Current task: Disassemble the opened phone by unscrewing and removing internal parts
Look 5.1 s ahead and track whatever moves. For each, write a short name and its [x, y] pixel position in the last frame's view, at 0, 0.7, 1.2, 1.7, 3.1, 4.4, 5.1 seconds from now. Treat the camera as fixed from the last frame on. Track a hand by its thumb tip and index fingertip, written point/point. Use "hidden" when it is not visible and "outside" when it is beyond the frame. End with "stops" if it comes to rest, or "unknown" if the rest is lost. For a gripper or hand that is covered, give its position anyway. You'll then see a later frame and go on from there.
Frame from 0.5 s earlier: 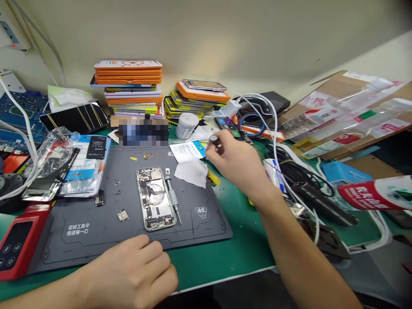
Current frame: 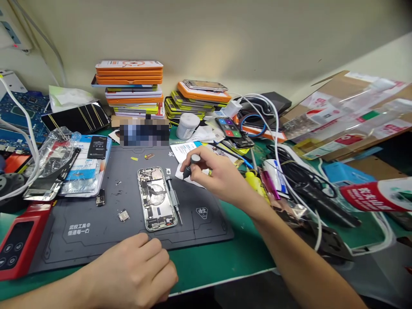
dark gray precision screwdriver: [190, 168] [198, 166] [183, 182] [185, 184] [179, 184] [178, 185] [169, 212]
left hand: [169, 271]/[161, 277] [147, 205]/[146, 219] [156, 209]/[159, 208] [157, 211]/[162, 210] [159, 214]/[165, 212] [160, 216]/[165, 214] [181, 303]/[154, 301]
right hand: [191, 168]/[186, 166] [196, 170]/[202, 148] [182, 183]/[192, 155] [181, 190]/[193, 160] [178, 186]/[182, 159] [177, 186]/[180, 160] [168, 222]/[175, 198]

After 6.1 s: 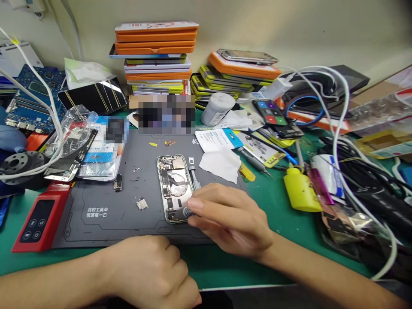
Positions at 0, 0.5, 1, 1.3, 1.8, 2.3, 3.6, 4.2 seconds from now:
dark gray precision screwdriver: [185, 212] [193, 216] [191, 216] [187, 214] [186, 212] [198, 217] [206, 166] [212, 165]
left hand: [198, 291]/[173, 288] [198, 289]/[172, 286] [199, 292]/[172, 285] [198, 291]/[173, 286] [198, 291]/[171, 285] [196, 290]/[171, 285] [199, 290]/[172, 283] [194, 263]/[178, 257]
right hand: [196, 220]/[186, 198] [198, 217]/[182, 205] [201, 215]/[182, 207] [197, 211]/[181, 205] [194, 208]/[181, 198] [192, 214]/[179, 206] [207, 164]/[198, 154] [194, 173]/[192, 167]

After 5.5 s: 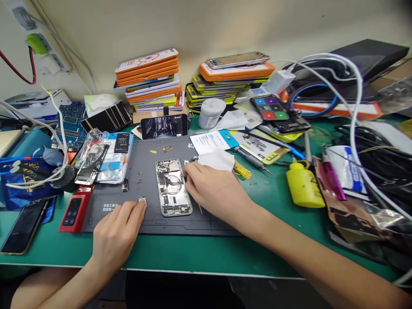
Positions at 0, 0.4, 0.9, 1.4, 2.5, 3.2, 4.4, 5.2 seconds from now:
small square silver metal part: [142, 200] [142, 204] [144, 204] [149, 208] [166, 199] stops
left hand: [142, 208]/[142, 205] [141, 213]/[138, 205] [143, 210]/[142, 200] [151, 210]/[147, 207] [168, 198]/[163, 201] [169, 198]/[162, 200] [168, 202]/[163, 200] [162, 214]/[165, 201]

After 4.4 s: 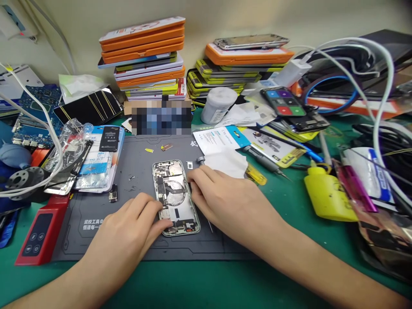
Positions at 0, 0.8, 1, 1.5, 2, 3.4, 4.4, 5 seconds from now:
left hand: [168, 220]/[160, 215] [159, 235]/[164, 217] [155, 236]/[162, 218] [154, 233]/[163, 216] [148, 234]/[162, 217] [151, 256]/[154, 252] [167, 280]/[146, 277] [161, 286]/[164, 270]
right hand: [197, 183]/[195, 188] [192, 184]/[191, 189] [181, 199]/[177, 199] [176, 215]/[172, 213] [174, 214]/[172, 215] [212, 153]/[207, 154] unknown

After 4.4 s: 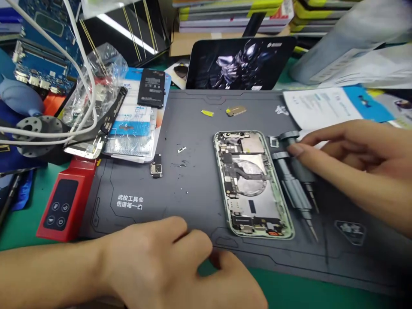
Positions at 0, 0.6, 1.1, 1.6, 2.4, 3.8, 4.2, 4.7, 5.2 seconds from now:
dark gray precision screwdriver: [303, 172] [303, 172] [309, 147] hidden hidden hidden hidden hidden hidden
left hand: [250, 299]/[202, 279] [239, 305]/[236, 280] [223, 300]/[213, 292] [226, 282]/[184, 285] [233, 283]/[191, 282] [226, 238]/[241, 247] [230, 234]/[241, 240] [232, 231]/[241, 242] [231, 228]/[243, 236]

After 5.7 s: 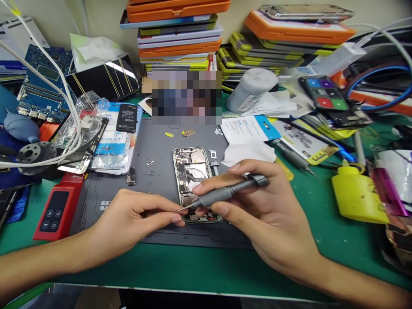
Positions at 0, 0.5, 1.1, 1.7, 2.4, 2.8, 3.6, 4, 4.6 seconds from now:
dark gray precision screwdriver: [222, 194] [219, 189] [219, 189] [214, 189] [213, 193] [221, 205] [211, 201] [211, 195] [214, 193]
left hand: [179, 217]/[188, 221] [174, 213]/[192, 206] [172, 212]/[189, 204] [173, 211]/[188, 207] [173, 213]/[187, 211] [173, 212]/[188, 211] [183, 236]/[189, 226] [180, 229]/[189, 213] [173, 213]/[191, 220]
right hand: [217, 200]/[236, 178] [217, 194]/[229, 172] [218, 195]/[232, 174] [211, 194]/[227, 182] [207, 196]/[230, 189] [211, 206]/[241, 211] [204, 203]/[221, 193] [204, 198]/[213, 177] [207, 198]/[217, 178]

